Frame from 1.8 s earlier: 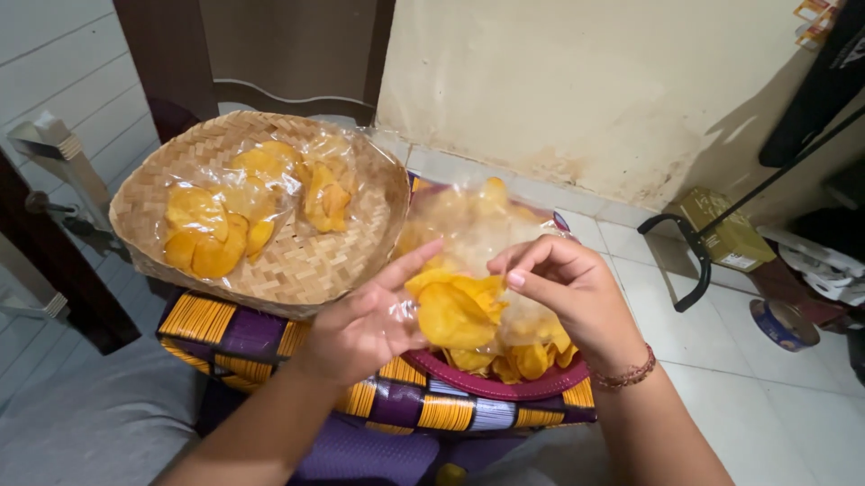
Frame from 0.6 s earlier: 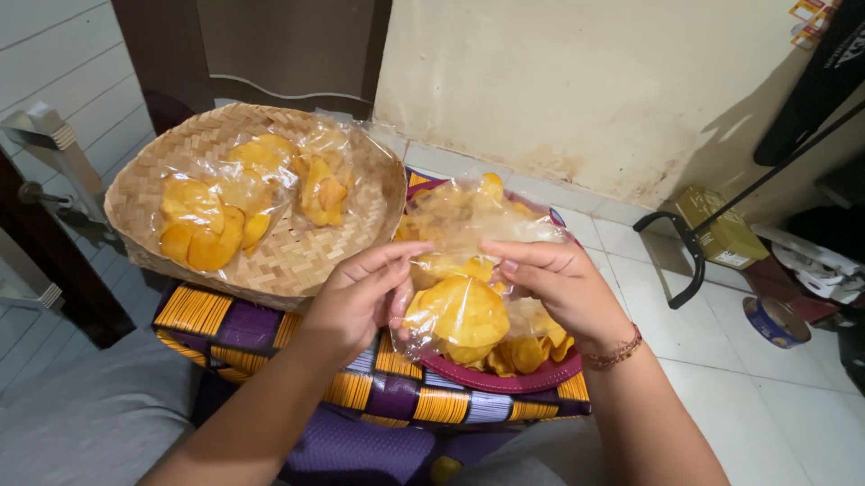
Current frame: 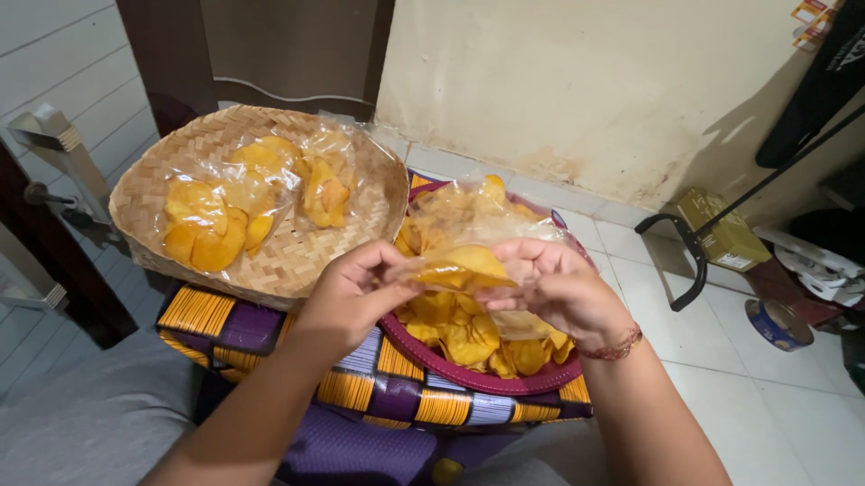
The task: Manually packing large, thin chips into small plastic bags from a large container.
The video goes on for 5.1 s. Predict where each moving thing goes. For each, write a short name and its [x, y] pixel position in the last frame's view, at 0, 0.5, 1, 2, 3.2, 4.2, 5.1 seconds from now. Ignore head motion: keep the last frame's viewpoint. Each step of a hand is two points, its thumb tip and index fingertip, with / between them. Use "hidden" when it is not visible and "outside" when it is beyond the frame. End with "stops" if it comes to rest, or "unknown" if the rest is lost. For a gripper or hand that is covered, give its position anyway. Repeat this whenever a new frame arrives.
clear plastic chip bag: [457, 273] [440, 283] [423, 153] [315, 209] [332, 202] stops
clear plastic chip bag: hidden hidden hidden [286, 46] [464, 287] [486, 316] [465, 360]
left hand: [415, 292]/[416, 274] [424, 290]/[418, 251] [339, 173]/[347, 153] [252, 124]/[242, 72] [461, 374]/[449, 253] [445, 326]/[454, 286] [437, 321]/[452, 291]
right hand: [521, 288]/[495, 258] [465, 300]/[470, 253] [430, 176]/[438, 135] [311, 192]/[320, 137] [516, 256]/[516, 233] [496, 265]/[499, 272] [549, 294]/[518, 264]

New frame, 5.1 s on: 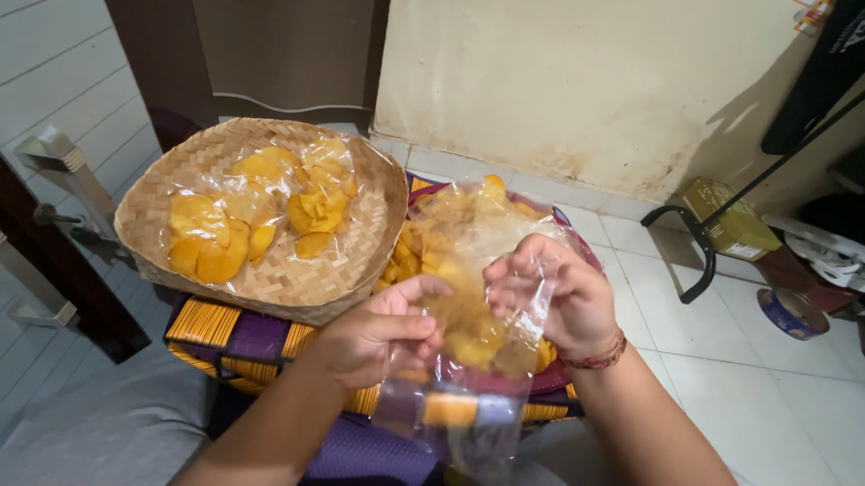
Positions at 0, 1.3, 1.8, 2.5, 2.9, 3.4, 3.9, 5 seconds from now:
clear plastic chip bag: [462, 362] [444, 244] [382, 224] [403, 233] [445, 252] [424, 259] [368, 233] [380, 234]
large yellow chip: hidden hidden hidden [472, 269] [480, 257] [405, 288] [361, 261] [372, 265]
left hand: [433, 324]/[449, 294] [391, 269]/[396, 218] [341, 236]/[344, 194] [366, 249]/[358, 201] [409, 273]/[416, 233] [363, 251]/[382, 218] [314, 227]/[330, 193] [330, 233]/[344, 200]
right hand: [543, 293]/[511, 265] [524, 264]/[508, 239] [460, 307]/[443, 301] [508, 254]/[508, 239] [517, 245]/[522, 229] [513, 265]/[493, 268] [445, 335]/[437, 334] [415, 356]/[406, 326]

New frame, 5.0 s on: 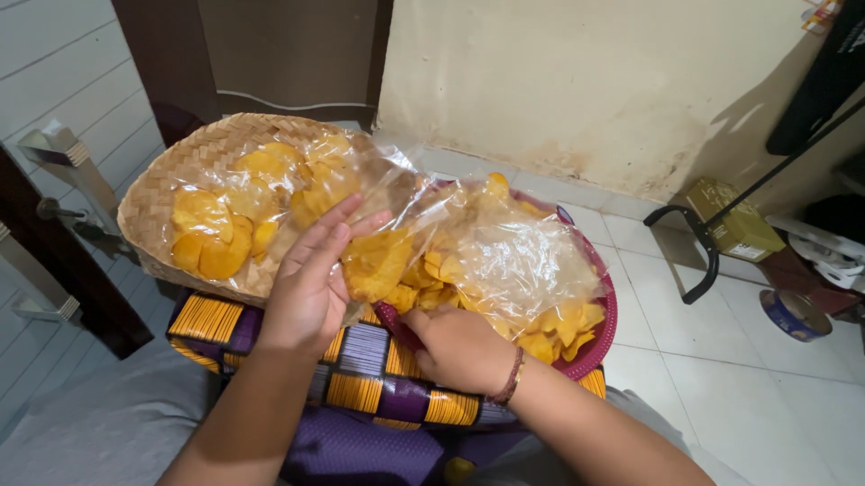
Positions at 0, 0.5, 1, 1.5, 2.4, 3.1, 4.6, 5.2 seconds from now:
clear plastic chip bag: [385, 232] [386, 236] [458, 284] [470, 290] [421, 243] [389, 236] [384, 230] [452, 268]
large yellow chip: [377, 263] [380, 267] [449, 320] [460, 327] [425, 263] [392, 264] [382, 254] [436, 301]
left hand: [336, 231]/[350, 198] [342, 234]/[354, 202] [407, 276]/[420, 248] [429, 293]/[450, 263] [385, 268]/[400, 217] [367, 256]/[382, 215] [357, 250]/[368, 209] [407, 286]/[428, 255]
right hand: [420, 355]/[410, 325] [440, 321]/[426, 305] [527, 243]/[550, 221] [524, 246]/[519, 239] [507, 276]/[500, 270] [470, 370]/[447, 361] [410, 314]/[405, 324] [531, 241]/[532, 233]

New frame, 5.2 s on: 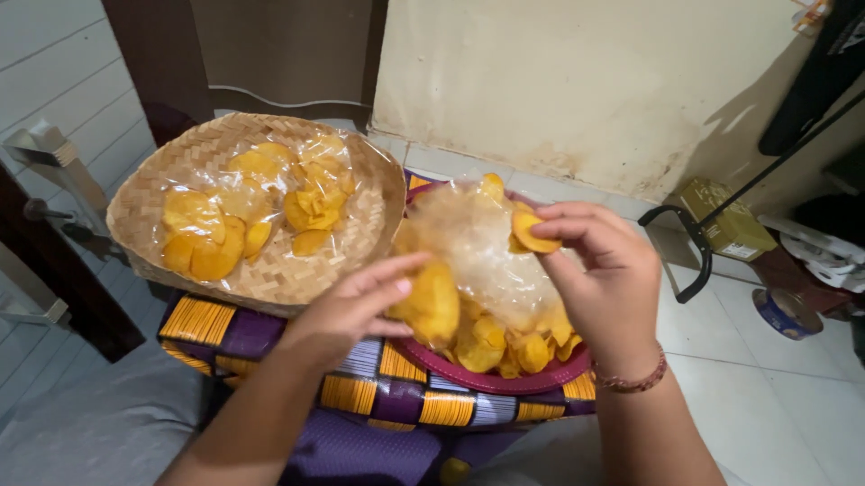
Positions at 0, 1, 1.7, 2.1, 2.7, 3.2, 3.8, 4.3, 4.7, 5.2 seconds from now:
clear plastic chip bag: [446, 270] [455, 269] [451, 302] [455, 297] [442, 283] [312, 241] [293, 222] [298, 227] stops
large yellow chip: [430, 302] [446, 287] [458, 316] [465, 302] [449, 272] hidden hidden hidden hidden hidden
left hand: [401, 288]/[422, 257] [411, 290]/[431, 243] [392, 274]/[414, 246] [380, 290]/[415, 272] [408, 297]/[415, 251] [331, 325]/[324, 312] [314, 319]/[313, 332] [380, 308]/[384, 282] [442, 329]/[460, 316] [466, 350]/[484, 323]
right hand: [525, 243]/[526, 234] [529, 252]/[535, 216] [505, 262]/[487, 245] [519, 292]/[492, 258] [467, 294]/[471, 231] [326, 241]/[316, 219] [307, 210]/[306, 161] [497, 266]/[509, 218] [495, 337]/[504, 253] [537, 277]/[520, 252]

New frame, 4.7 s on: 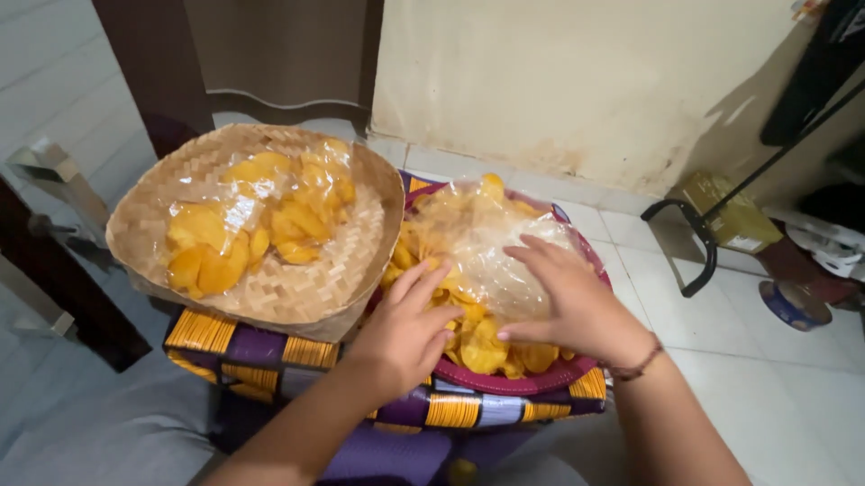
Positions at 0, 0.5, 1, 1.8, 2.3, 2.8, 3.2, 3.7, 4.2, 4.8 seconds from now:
clear plastic chip bag: hidden [511, 259] [459, 257] [461, 334] [474, 322] [486, 283] [469, 287] [458, 289] [416, 252] [375, 243]
left hand: [444, 332]/[461, 318] [468, 352]/[485, 325] [447, 311]/[430, 246] [452, 345]/[448, 289] [448, 333]/[470, 314] [435, 317]/[452, 295] [415, 312]/[442, 303] [455, 360]/[416, 227] [390, 283]/[380, 212] [366, 261]/[351, 195]
right hand: [497, 338]/[503, 254] [537, 277]/[519, 253] [467, 325]/[448, 294] [508, 283]/[507, 296] [503, 308]/[502, 314] [528, 273]/[525, 284] [509, 300]/[497, 276] [511, 340]/[468, 286] [517, 282]/[510, 261] [397, 369]/[414, 333]

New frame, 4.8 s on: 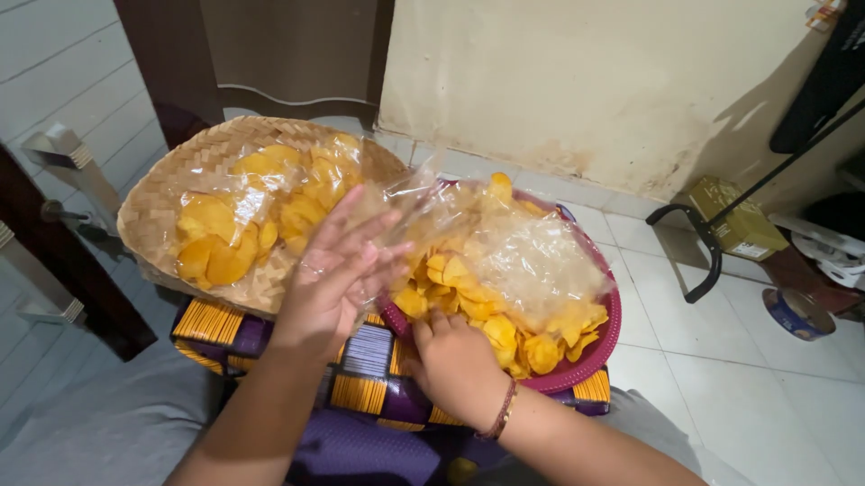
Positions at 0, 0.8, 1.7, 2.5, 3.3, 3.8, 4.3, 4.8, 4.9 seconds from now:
clear plastic chip bag: [385, 236] [387, 240] [392, 244] [423, 245] [442, 282] [376, 231] stops
small yellow chip: hidden hidden hidden [498, 240] [477, 261] [388, 244] [367, 247] stops
left hand: [376, 254]/[363, 187] [380, 256]/[368, 192] [385, 258]/[374, 195] [399, 260]/[389, 211] [447, 303]/[464, 268] [382, 261]/[386, 207] stops
right hand: [401, 363]/[419, 327] [446, 369]/[438, 351] [437, 345]/[417, 340] [513, 259]/[497, 247] [486, 259]/[487, 245] [540, 224]/[541, 206] [436, 348]/[425, 337] [436, 339]/[429, 334] [436, 339]/[410, 320]

